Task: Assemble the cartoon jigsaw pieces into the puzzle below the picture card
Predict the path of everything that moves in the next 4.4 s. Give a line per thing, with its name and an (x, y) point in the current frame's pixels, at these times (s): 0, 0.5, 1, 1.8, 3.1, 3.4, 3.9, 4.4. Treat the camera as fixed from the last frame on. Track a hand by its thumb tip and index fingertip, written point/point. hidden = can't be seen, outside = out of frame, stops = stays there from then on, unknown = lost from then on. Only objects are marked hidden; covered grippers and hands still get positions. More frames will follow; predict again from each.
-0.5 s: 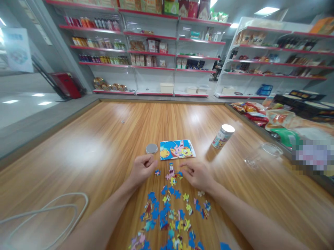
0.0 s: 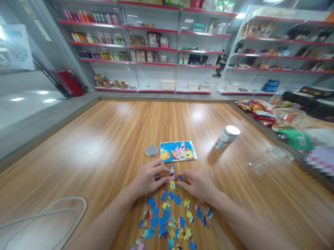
yellow patterned jigsaw piece: (166, 204) (166, 204) (168, 202) (180, 178) stops
left hand: (170, 178)/(171, 173) (173, 176)/(174, 176) (174, 177)/(173, 178) (174, 182)/(175, 182) stops
right hand: (178, 182)/(179, 176) (179, 181)/(179, 176) (174, 201)/(170, 198) (182, 180)/(184, 182) (186, 177)/(186, 176) (186, 175)/(188, 173) (184, 176)/(188, 175) (182, 179)/(183, 180)

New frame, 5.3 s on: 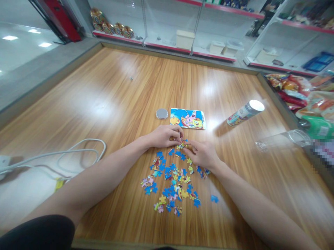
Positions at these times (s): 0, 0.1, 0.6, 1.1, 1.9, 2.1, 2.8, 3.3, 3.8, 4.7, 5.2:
right hand: (185, 149)/(184, 145) (184, 150)/(185, 146) (184, 150)/(186, 148) (185, 149)/(183, 149) (185, 152)/(185, 155) (188, 149)/(184, 145) (189, 146)/(185, 140) (183, 150)/(183, 145) (183, 150)/(182, 148) (183, 149)/(184, 148) (183, 152)/(183, 152)

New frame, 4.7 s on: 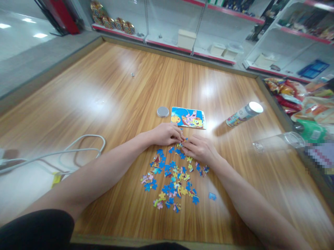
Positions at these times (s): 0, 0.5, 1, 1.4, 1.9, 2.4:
right hand: (184, 147)/(184, 147) (183, 151)/(183, 151) (183, 155)/(178, 155) (185, 153)/(181, 153) (184, 149)/(181, 147) (184, 149)/(181, 148)

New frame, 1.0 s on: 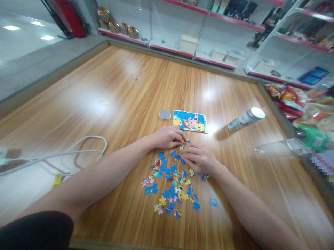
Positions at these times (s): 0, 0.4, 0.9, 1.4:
right hand: (184, 159)/(179, 159) (186, 156)/(182, 157) (185, 153)/(182, 151) (185, 153)/(182, 151)

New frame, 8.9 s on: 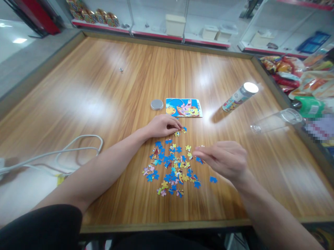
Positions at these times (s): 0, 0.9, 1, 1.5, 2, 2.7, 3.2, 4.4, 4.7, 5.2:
yellow cartoon jigsaw piece: (187, 165) (187, 165) (187, 165) (187, 165) (187, 165) (187, 164) (187, 163) (185, 138) stops
right hand: (198, 155)/(207, 163) (186, 165)/(185, 163) (186, 165)/(185, 164) (186, 166)/(183, 168) (193, 159)/(194, 162) (190, 163)/(189, 163) (190, 165)/(186, 162) (187, 141)/(185, 136) (187, 141)/(185, 138) (188, 141)/(188, 138)

